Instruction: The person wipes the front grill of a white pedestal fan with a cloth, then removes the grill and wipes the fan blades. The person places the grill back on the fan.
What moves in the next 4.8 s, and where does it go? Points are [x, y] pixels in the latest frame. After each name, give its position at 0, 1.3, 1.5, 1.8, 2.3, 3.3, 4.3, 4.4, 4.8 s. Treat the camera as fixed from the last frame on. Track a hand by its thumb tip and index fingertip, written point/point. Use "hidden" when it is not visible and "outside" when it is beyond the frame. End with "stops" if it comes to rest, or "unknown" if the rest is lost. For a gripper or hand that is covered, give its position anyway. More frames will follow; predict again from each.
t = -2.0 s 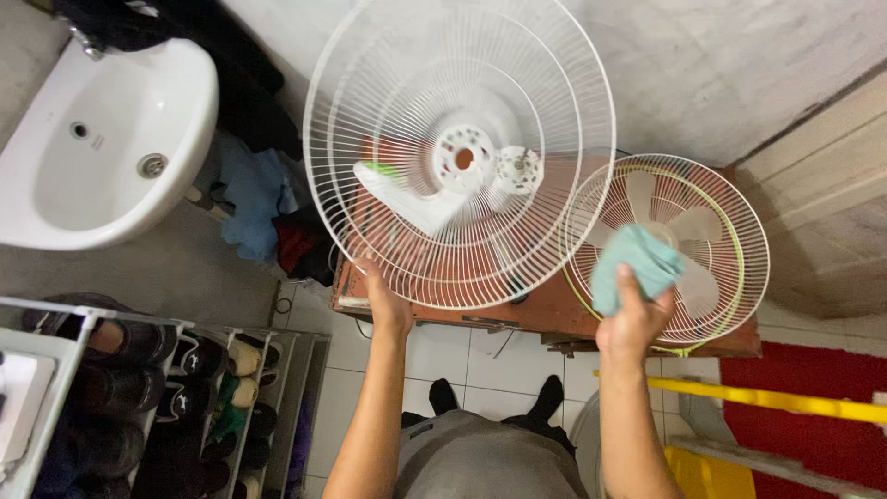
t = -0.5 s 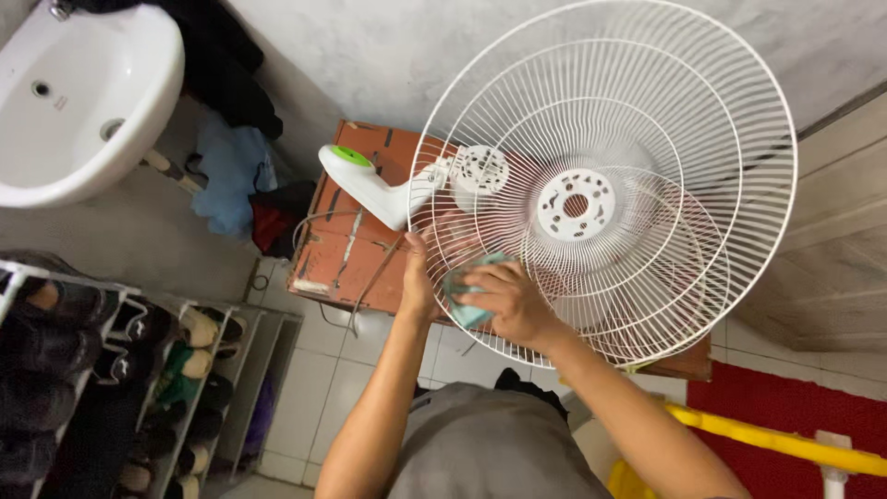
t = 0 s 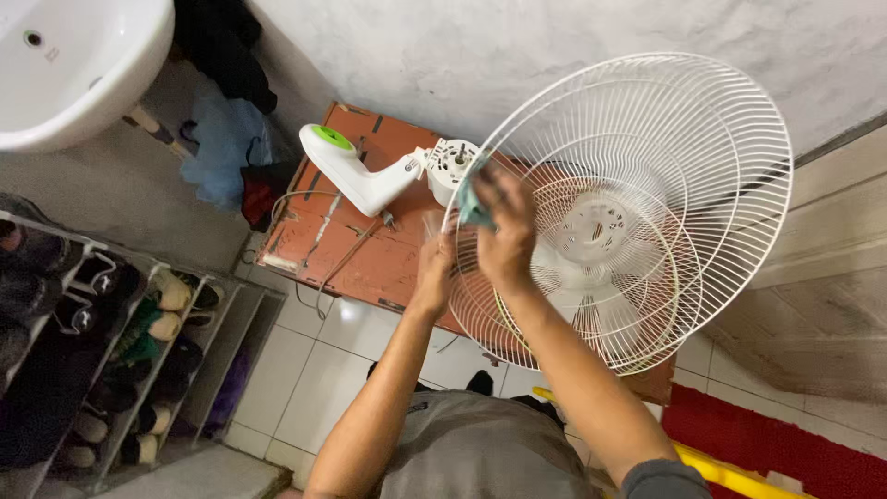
white wire fan grill with perforated hub: [604, 222] [485, 117] [489, 100] [435, 92] [435, 99] [432, 64] [428, 51] [428, 47] [405, 35]
teal cleaning cloth: [475, 198] [491, 171] [442, 105] [426, 183] [449, 92] [440, 138] [400, 152] [396, 103] [377, 174]
left hand: [443, 236]/[471, 222] [328, 163]/[375, 155] [324, 147]/[373, 141] [278, 123]/[331, 123] [271, 106]/[327, 110] [280, 119]/[327, 112] [270, 90]/[324, 85] [268, 87]/[323, 82] [245, 82]/[299, 74]
right hand: [473, 198]/[471, 176] [499, 178]/[483, 169] [463, 118]/[440, 96] [439, 185]/[420, 176] [463, 107]/[439, 87] [439, 158]/[437, 128] [402, 155]/[390, 137] [394, 108]/[391, 89] [386, 179]/[369, 175]

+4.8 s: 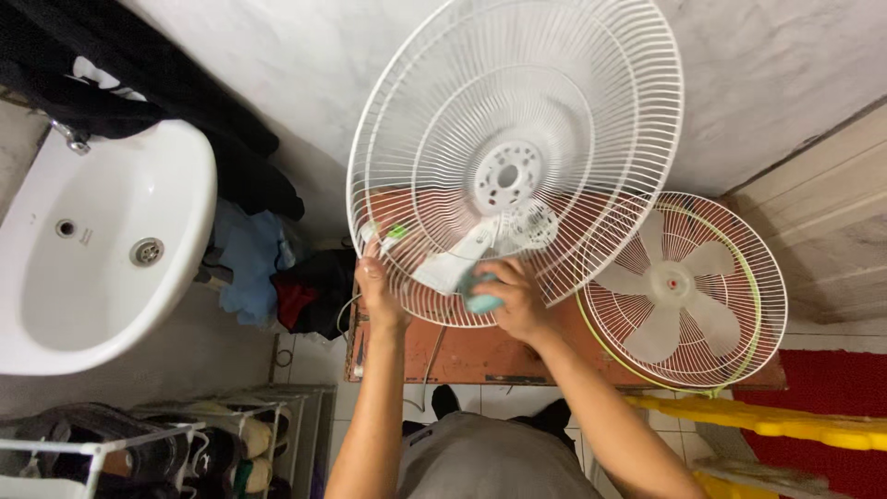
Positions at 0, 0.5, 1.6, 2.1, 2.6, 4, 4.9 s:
white wire fan grill with perforated hub: [511, 166] [574, 180] [540, 153] [569, 174] [559, 178] [594, 141] [627, 196]
teal cleaning cloth: [480, 291] [442, 253] [489, 300] [561, 267] [598, 268] [679, 258] [642, 233]
left hand: [364, 259]/[392, 220] [401, 252]/[435, 223] [384, 255]/[421, 220] [429, 268]/[445, 242] [442, 281]/[458, 249] [554, 284]/[537, 259] [519, 310]/[512, 282]
right hand: [488, 293]/[474, 296] [441, 260]/[435, 266] [499, 308]/[484, 318] [573, 268]/[554, 274] [609, 264]/[592, 277] [700, 256]/[688, 244] [654, 236]/[645, 223]

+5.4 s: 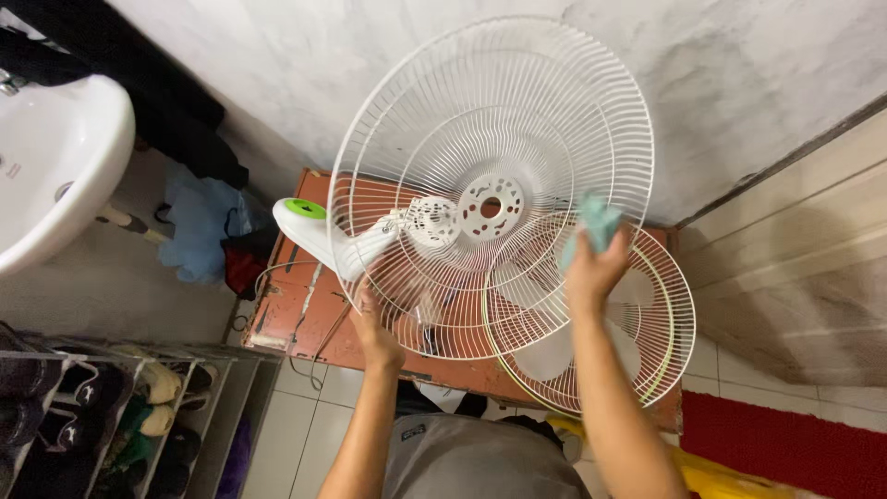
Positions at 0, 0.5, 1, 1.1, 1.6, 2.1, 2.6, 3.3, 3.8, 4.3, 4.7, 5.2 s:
white wire fan grill with perforated hub: [492, 198] [478, 177] [474, 178] [464, 170] [497, 185] [436, 154] [388, 124] [385, 128] [363, 116] [338, 116] [345, 119] [385, 131]
teal cleaning cloth: [595, 226] [467, 278] [541, 216] [511, 243] [492, 207] [444, 258] [441, 229] [343, 237] [422, 209] [445, 185] [364, 250] [310, 208]
left hand: [364, 292]/[375, 264] [367, 285]/[378, 256] [343, 280]/[369, 250] [348, 277]/[366, 250] [355, 286]/[375, 253] [293, 260]/[323, 229] [244, 222]/[285, 195] [253, 219]/[283, 200] [238, 214]/[267, 193] [206, 215]/[247, 187] [237, 212]/[263, 192] [262, 227]/[297, 209]
right hand: [582, 228]/[592, 216] [466, 281]/[463, 266] [536, 222]/[539, 206] [507, 243]/[507, 230] [480, 212]/[485, 192] [440, 260]/[434, 248] [454, 239]/[434, 225] [339, 253]/[330, 232] [423, 231]/[421, 197] [450, 201]/[443, 168] [374, 266]/[370, 242] [309, 216]/[299, 206]

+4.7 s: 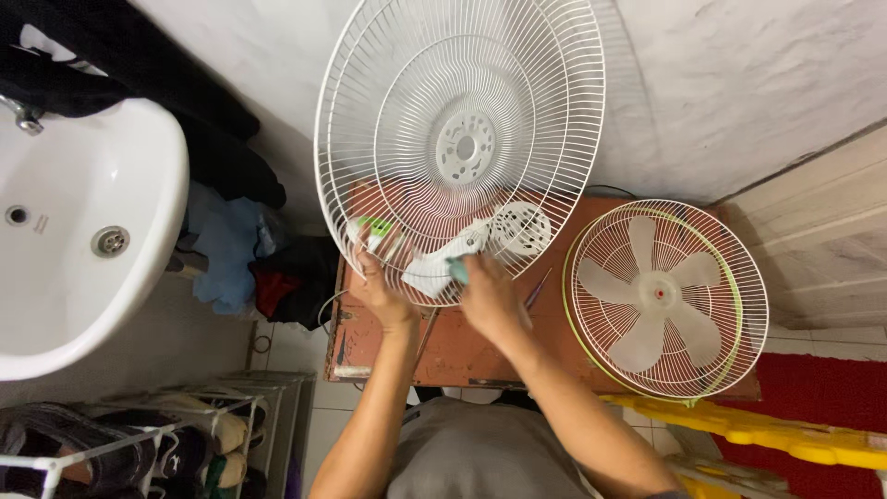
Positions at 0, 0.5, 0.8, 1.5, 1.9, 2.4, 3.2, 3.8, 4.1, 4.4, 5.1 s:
white wire fan grill with perforated hub: [464, 140] [503, 150] [496, 142] [493, 165] [497, 174] [486, 184] [487, 171] [536, 146] [500, 155] [490, 196] [574, 203]
teal cleaning cloth: [459, 270] [437, 242] [462, 299] [453, 299] [575, 212] [482, 282] [610, 260] [590, 287] [599, 290] [680, 254] [576, 290]
left hand: [360, 254]/[367, 224] [378, 265]/[400, 238] [352, 257]/[375, 226] [358, 265]/[381, 241] [350, 274]/[375, 245] [362, 275]/[370, 244] [349, 255]/[378, 231] [540, 306]/[495, 279] [510, 323]/[469, 278] [455, 350]/[424, 315] [495, 347]/[475, 309]
right hand: [472, 286]/[463, 262] [434, 250]/[426, 241] [472, 306]/[448, 307] [462, 297]/[444, 308] [585, 234]/[580, 205] [477, 286]/[480, 263] [626, 255]/[618, 244] [600, 280]/[598, 267] [622, 278]/[611, 269] [672, 252]/[678, 237] [576, 300]/[576, 277]

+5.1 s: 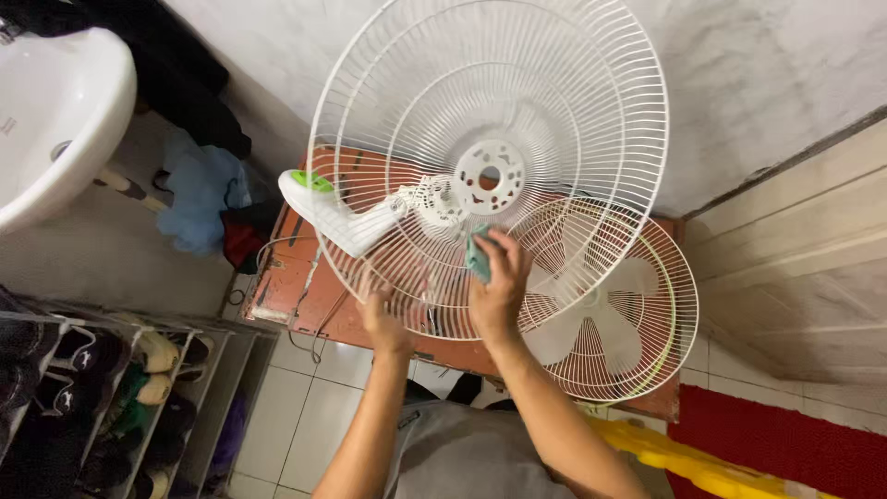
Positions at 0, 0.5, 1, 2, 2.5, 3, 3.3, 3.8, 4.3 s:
white wire fan grill with perforated hub: [489, 168] [504, 166] [520, 152] [454, 136] [432, 122] [391, 123] [403, 155] [410, 108] [445, 89]
teal cleaning cloth: [478, 254] [607, 209] [488, 272] [549, 201] [382, 253] [558, 255] [512, 252] [487, 247] [455, 249]
left hand: [386, 292]/[380, 257] [380, 285]/[381, 249] [397, 263]/[397, 231] [327, 231]/[337, 200] [316, 214]/[318, 188] [264, 192]/[286, 177] [245, 172]/[283, 169] [227, 98]/[248, 80] [367, 239]/[362, 190]
right hand: [480, 266]/[477, 239] [595, 214]/[601, 194] [481, 267]/[478, 249] [543, 220]/[544, 197] [375, 250]/[388, 234] [550, 252]/[567, 242] [539, 247]/[532, 234] [495, 248]/[500, 232] [473, 248]/[476, 234]

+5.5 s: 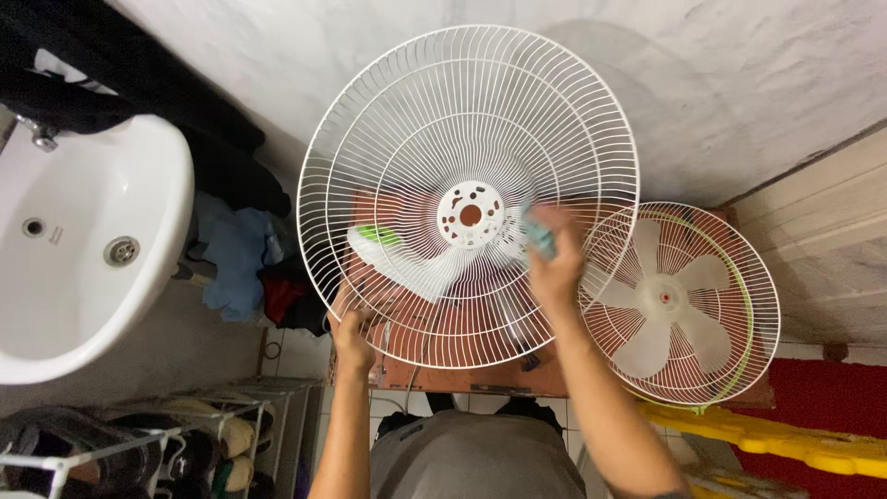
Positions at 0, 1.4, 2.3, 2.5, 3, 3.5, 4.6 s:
white wire fan grill with perforated hub: [470, 207] [488, 217] [432, 241] [409, 263] [409, 303] [432, 282] [467, 271]
teal cleaning cloth: [536, 231] [590, 206] [499, 209] [491, 264] [469, 248] [522, 215] [535, 323]
left hand: [361, 314]/[356, 271] [378, 312]/[370, 279] [393, 399]/[369, 359] [403, 429]/[369, 390] [425, 475]/[388, 437] [431, 453]/[395, 416] [446, 420]/[416, 385]
right hand: [529, 234]/[530, 217] [587, 219]/[589, 200] [497, 211]/[492, 199] [492, 272]/[482, 265] [474, 251]/[464, 246] [533, 221]/[520, 213] [543, 330]/[531, 323]

